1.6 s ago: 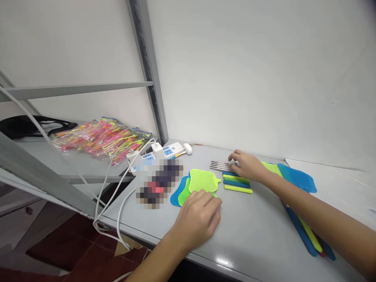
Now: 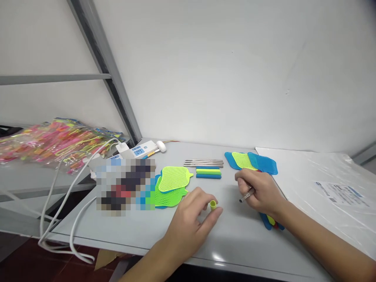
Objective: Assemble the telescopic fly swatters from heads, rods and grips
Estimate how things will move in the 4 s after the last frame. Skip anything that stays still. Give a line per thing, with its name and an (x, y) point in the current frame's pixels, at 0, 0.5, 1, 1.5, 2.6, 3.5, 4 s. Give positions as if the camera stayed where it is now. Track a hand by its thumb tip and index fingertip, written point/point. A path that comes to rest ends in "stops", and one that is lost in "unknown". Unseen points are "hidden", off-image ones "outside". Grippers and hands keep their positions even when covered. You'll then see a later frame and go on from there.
telescopic metal rod: (251, 193) (280, 175) (268, 190) (260, 200) (246, 208) (234, 216) (225, 216)
lime green handle grip: (212, 205) (217, 212) (215, 215) (217, 218) (218, 219) (192, 222) (193, 229)
left hand: (217, 209)/(216, 208) (223, 215)/(222, 221) (220, 218)/(219, 225) (221, 221)/(223, 225) (221, 225)/(224, 222) (162, 176)/(191, 184) (166, 181)/(188, 196)
right hand: (243, 183)/(243, 188) (263, 170)/(268, 185) (258, 177)/(262, 193) (246, 182)/(242, 197) (268, 178)/(262, 199) (263, 188)/(253, 210) (254, 182)/(245, 205)

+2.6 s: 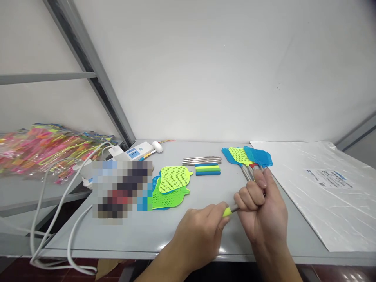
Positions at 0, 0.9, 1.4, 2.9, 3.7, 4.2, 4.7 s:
telescopic metal rod: (250, 201) (239, 210) (231, 210) (133, 200) (213, 204) (228, 215) (227, 215)
lime green handle grip: (222, 214) (198, 220) (199, 227) (140, 237) (201, 220) hidden hidden
lime green swatter head: (175, 178) (175, 178) (175, 178) (164, 188) (274, 197) (287, 200) (288, 201)
left hand: (226, 219)/(228, 216) (163, 177)/(194, 182) (168, 181)/(193, 195) (134, 199)/(149, 209) (214, 210)/(214, 227) (221, 220)/(220, 218) (221, 220)/(220, 218)
right hand: (269, 170)/(264, 190) (265, 180)/(257, 201) (256, 175)/(250, 198) (175, 192)/(172, 198) (273, 206)/(266, 202) (289, 211)/(279, 211) (287, 210)/(278, 214)

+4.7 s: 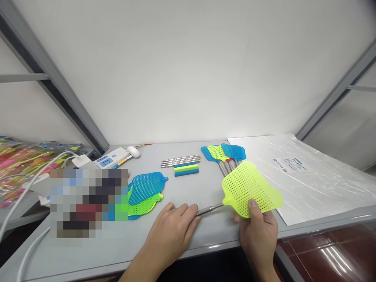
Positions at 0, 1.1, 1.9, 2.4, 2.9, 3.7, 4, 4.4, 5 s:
telescopic metal rod: (203, 211) (202, 211) (200, 211) (198, 213) (196, 216) (201, 215) (202, 227) (188, 235) (168, 194)
lime green handle grip: hidden hidden hidden hidden hidden (199, 260) (220, 275) outside (205, 224)
lime green swatter head: (251, 190) hidden (252, 198) (250, 191) (252, 198) (201, 165) (183, 173) (173, 180) (87, 128)
left hand: (197, 217)/(196, 216) (196, 217)/(196, 216) (195, 217)/(197, 211) (194, 221)/(193, 223) (190, 223)/(186, 233) (201, 215)/(209, 229) (182, 210)/(191, 212) (183, 202)/(188, 205) (118, 145)/(134, 150)

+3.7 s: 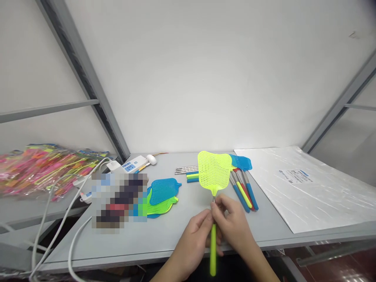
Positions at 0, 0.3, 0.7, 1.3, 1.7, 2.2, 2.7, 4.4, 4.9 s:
telescopic metal rod: (214, 213) (215, 221) (204, 228) (189, 192) (197, 194) (198, 188) (171, 185) (224, 209) (213, 212)
lime green handle grip: (213, 249) (231, 259) (214, 265) (217, 220) (234, 221) (262, 224) (273, 225) (339, 228) (333, 220)
lime green swatter head: (214, 171) (199, 176) (192, 182) (141, 141) (140, 153) (125, 142) (91, 135) (85, 181) outside
left hand: (214, 212)/(221, 225) (199, 207)/(205, 210) (199, 201)/(203, 205) (157, 153)/(165, 157) (180, 178)/(188, 183) (189, 178)/(198, 182) (152, 172)/(162, 175) (115, 181)/(126, 186) (29, 207)/(50, 207)
right hand: (211, 203)/(217, 214) (208, 209)/(216, 220) (199, 218)/(200, 228) (212, 219)/(219, 235) (232, 223)/(229, 232) (252, 222)/(250, 232) (263, 227)/(256, 226) (288, 231)/(281, 223) unknown

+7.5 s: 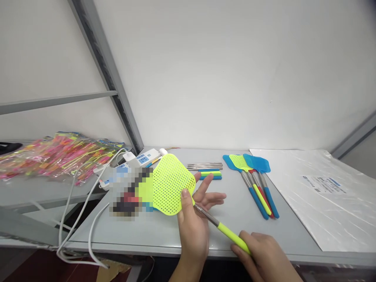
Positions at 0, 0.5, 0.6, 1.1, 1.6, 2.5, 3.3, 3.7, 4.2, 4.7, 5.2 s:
telescopic metal rod: (210, 218) (208, 217) (206, 209) (207, 210) (257, 174) hidden hidden hidden hidden hidden hidden
lime green handle grip: (234, 238) (230, 238) (230, 231) (221, 231) (269, 201) hidden hidden hidden hidden hidden hidden
lime green swatter head: (168, 184) (165, 177) (164, 175) (172, 173) (237, 142) (244, 159) stops
telescopic metal rod: hidden hidden hidden hidden hidden hidden (201, 153) (212, 183) (218, 194) (249, 169) (234, 172)
blue handle grip: (214, 178) (214, 178) (214, 178) (214, 178) (214, 178) (214, 178) (214, 178) (210, 179) (202, 200) (212, 207) (211, 209)
left hand: (186, 188)/(196, 176) (185, 183)/(201, 173) (187, 181)/(202, 175) (195, 181)/(207, 180) (259, 178)/(253, 166) (191, 198)/(195, 190) (194, 201)/(198, 194) (195, 200)/(199, 195) (209, 206)/(211, 194) (213, 210)/(215, 218) (214, 209)/(213, 221)
right hand: (230, 245)/(242, 258) (229, 243)/(235, 265) (230, 233)/(232, 242) (223, 237)/(233, 253) (264, 198)/(265, 196) (235, 173)/(237, 179) (203, 155)/(202, 154) (210, 183)/(212, 183) (203, 201)/(204, 204) (246, 150)/(236, 167) (223, 165)/(213, 179)

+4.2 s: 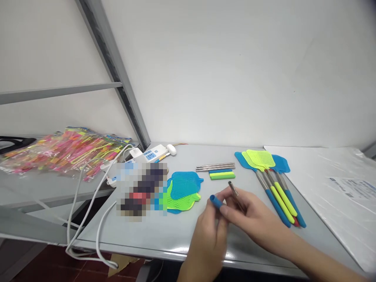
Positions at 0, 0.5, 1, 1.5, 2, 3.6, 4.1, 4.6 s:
telescopic metal rod: (237, 198) (286, 173) (264, 176) (260, 190) (247, 202) (231, 205) (247, 218) (247, 217)
blue handle grip: (217, 204) (228, 212) (227, 214) (229, 219) (227, 225) (213, 226) (226, 229) (225, 230)
blue swatter head: (185, 184) (185, 184) (185, 184) (185, 184) (185, 184) hidden (302, 197) (300, 200)
left hand: (225, 211)/(227, 197) (229, 215)/(232, 225) (231, 214)/(230, 228) (233, 221)/(233, 236) (234, 224)/(238, 240) (225, 217)/(228, 222) (242, 229)/(244, 228) (241, 230)/(245, 225)
right hand: (220, 206)/(220, 209) (280, 148)/(267, 169) (247, 166)/(234, 183) (270, 153)/(265, 182) (255, 161)/(249, 192) unknown

